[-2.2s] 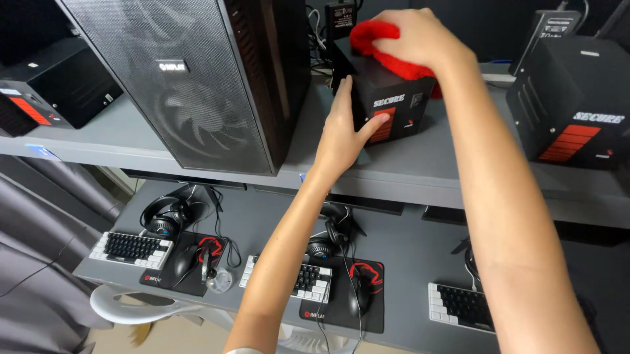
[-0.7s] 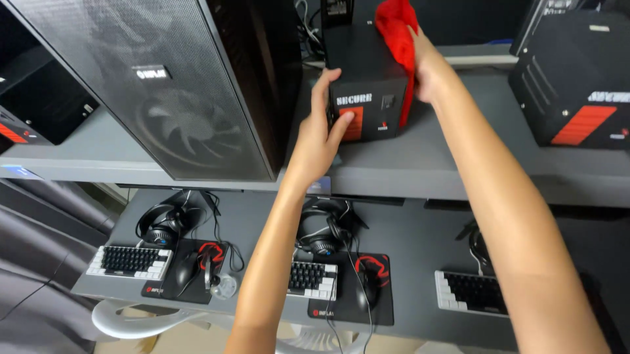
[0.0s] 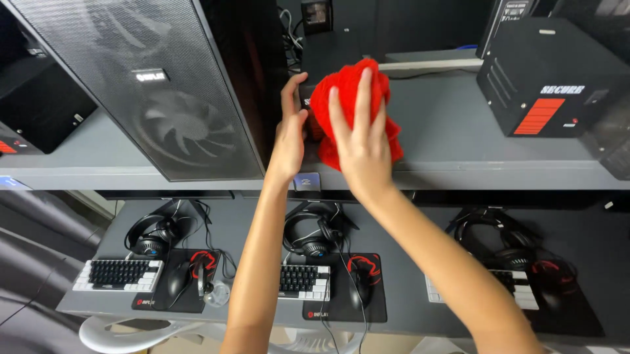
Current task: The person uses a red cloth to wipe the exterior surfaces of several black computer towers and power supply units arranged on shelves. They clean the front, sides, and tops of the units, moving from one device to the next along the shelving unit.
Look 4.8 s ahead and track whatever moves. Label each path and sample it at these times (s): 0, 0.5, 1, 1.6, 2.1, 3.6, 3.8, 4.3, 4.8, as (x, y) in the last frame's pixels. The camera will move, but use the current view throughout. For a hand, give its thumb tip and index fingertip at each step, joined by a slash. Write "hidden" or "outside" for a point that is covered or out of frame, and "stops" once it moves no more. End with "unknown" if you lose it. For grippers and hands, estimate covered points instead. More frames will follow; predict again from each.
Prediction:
red cloth: (352, 113) (360, 114) (352, 129) (341, 116) (415, 90) (416, 89) (397, 98) (382, 100) (368, 111)
black SECURE power supply box: (340, 77) (329, 78) (326, 86) (326, 82) (328, 86) (333, 84) (333, 86) (319, 90) (319, 90)
left hand: (305, 106)/(301, 71) (282, 82)/(302, 63) (265, 86)/(309, 82) (270, 86)/(311, 80) (313, 92)/(310, 75) (317, 92)/(316, 75) (319, 93)/(317, 76) (308, 92)/(306, 69) (332, 110)/(315, 75)
right hand: (349, 125)/(338, 89) (367, 138)/(342, 105) (337, 153)/(323, 147) (314, 147)/(310, 142) (407, 115)/(383, 95) (400, 116)/(374, 84) (386, 111)/(361, 91) (374, 93)/(367, 71) (363, 103)/(354, 81)

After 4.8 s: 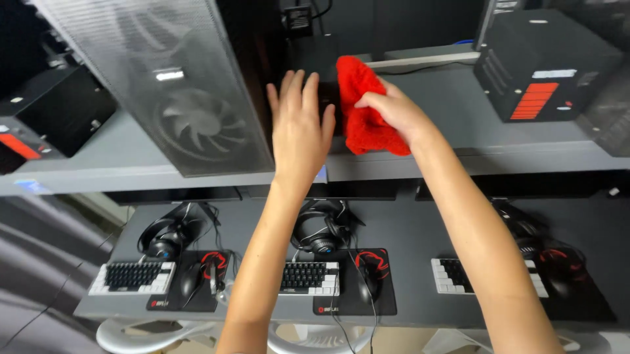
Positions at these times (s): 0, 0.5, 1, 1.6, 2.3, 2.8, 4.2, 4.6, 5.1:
red cloth: (366, 108) (493, 131) outside (607, 181) (626, 215) (529, 245) (510, 234) (509, 238) (515, 236)
left hand: (330, 108)/(312, 75) (468, 133)/(469, 92) (616, 175)/outside (610, 142)/(597, 115) (528, 216)/(524, 206) (565, 217)/(548, 196) (514, 195)/(520, 190) (494, 229)/(487, 216) (493, 232)/(496, 208)
right hand: (360, 101)/(351, 80) (494, 122)/(506, 82) (623, 173)/(604, 128) outside/(627, 132) outside (578, 234)/(579, 185) (534, 239)/(523, 222) (544, 224)/(537, 217) (533, 243)/(539, 224)

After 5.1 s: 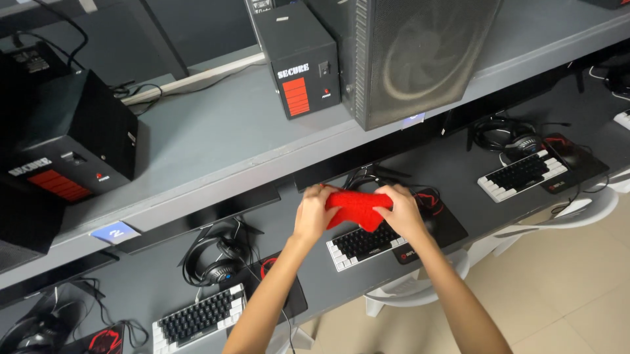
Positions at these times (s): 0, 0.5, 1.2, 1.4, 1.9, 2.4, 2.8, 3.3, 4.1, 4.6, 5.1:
red cloth: (357, 208) (371, 197) (360, 163) (348, 136) (232, 42) (220, 49) (241, 14) (263, 9) (289, 49) (301, 56) (252, 56)
black SECURE power supply box: (299, 61) (299, 61) (260, 52) (228, 53) (211, 61) (204, 55) (202, 49) (208, 51) (217, 44) (214, 43) (219, 41)
left hand: (338, 212)/(333, 189) (371, 229)/(374, 214) (281, 81)/(206, 9) (266, 83)/(175, 29) (267, 82)/(164, 38) (265, 85)/(160, 43) (265, 88)/(163, 40) (265, 87)/(173, 42) (258, 98)/(214, 35) (227, 72)/(209, 34) (200, 54)/(214, 31)
right hand: (375, 209)/(376, 190) (411, 202)/(375, 193) (402, 173)/(375, 141) (373, 149)/(361, 114) (209, 46)/(216, 25) (213, 62)/(203, 39) (228, 15)/outside outside (286, 30)/(293, 29) (296, 27)/(300, 46) (240, 82)/(248, 29)

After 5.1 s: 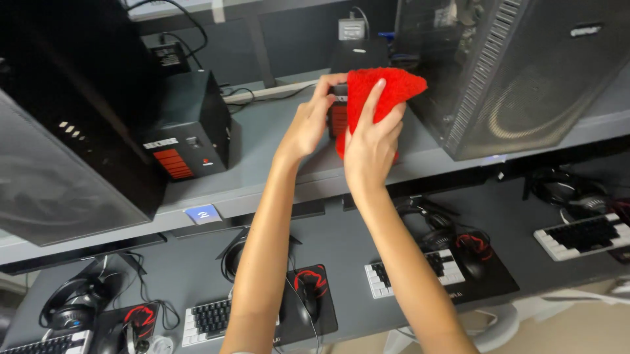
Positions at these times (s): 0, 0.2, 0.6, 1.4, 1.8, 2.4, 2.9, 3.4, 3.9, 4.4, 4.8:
red cloth: (376, 103) (367, 105) (349, 125) (346, 153) (387, 154) (375, 101) (345, 127) (319, 100) (279, 56) (332, 59) (344, 96)
black SECURE power supply box: (358, 88) (360, 82) (362, 93) (360, 99) (356, 98) (360, 87) (363, 89) (374, 75) (371, 79) (370, 75) (365, 81)
left hand: (329, 95)/(342, 77) (324, 86)/(346, 79) (318, 81)/(347, 82) (325, 86)/(349, 84) (321, 85)/(344, 79) (313, 73)/(345, 74) (315, 77)/(339, 69) (297, 101)/(320, 90) (282, 44)/(267, 29) (335, 51)/(324, 31) (344, 104)/(333, 74)
right hand: (353, 123)/(385, 81) (358, 127)/(364, 87) (339, 157)/(334, 116) (330, 165)/(338, 148) (375, 153)/(388, 143) (367, 119)/(375, 79) (337, 154)/(339, 117) (345, 86)/(326, 75) (361, 52)/(364, 39) (370, 56)/(362, 50) (371, 61)/(360, 53)

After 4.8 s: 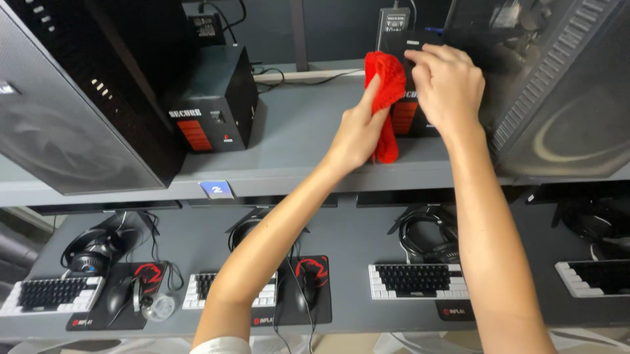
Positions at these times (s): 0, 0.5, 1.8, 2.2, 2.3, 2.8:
red cloth: (384, 98) (392, 101) (567, 20) outside (553, 6) (473, 164)
black SECURE power supply box: (411, 87) hidden (432, 98) stops
left hand: (383, 108)/(376, 73) (371, 83)/(378, 61) (561, 52)/outside outside (572, 25)/outside (474, 192)/(468, 177)
right hand: (422, 64)/(411, 53) (425, 103)/(444, 51) outside (624, 31)/outside (627, 32)/outside (594, 48)/outside

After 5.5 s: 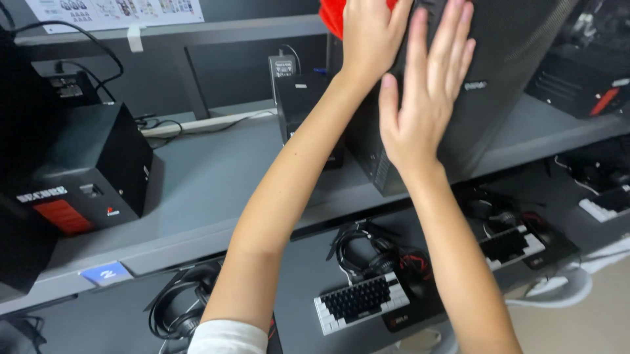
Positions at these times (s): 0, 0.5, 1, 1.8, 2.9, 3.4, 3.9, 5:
red cloth: (340, 15) hidden hidden (344, 49) (335, 81) (318, 62) (327, 83) (340, 167)
black SECURE power supply box: (305, 113) (305, 113) (305, 113) (305, 113) (268, 112) (257, 107) (257, 107) (258, 101)
right hand: (388, 71)/(421, 15) (402, 74)/(421, 10) (399, 61)/(432, 2) (413, 70)/(448, 22) (296, 160)/(307, 123) (392, 137)/(389, 116) (384, 132)/(400, 90) (366, 163)/(364, 133)

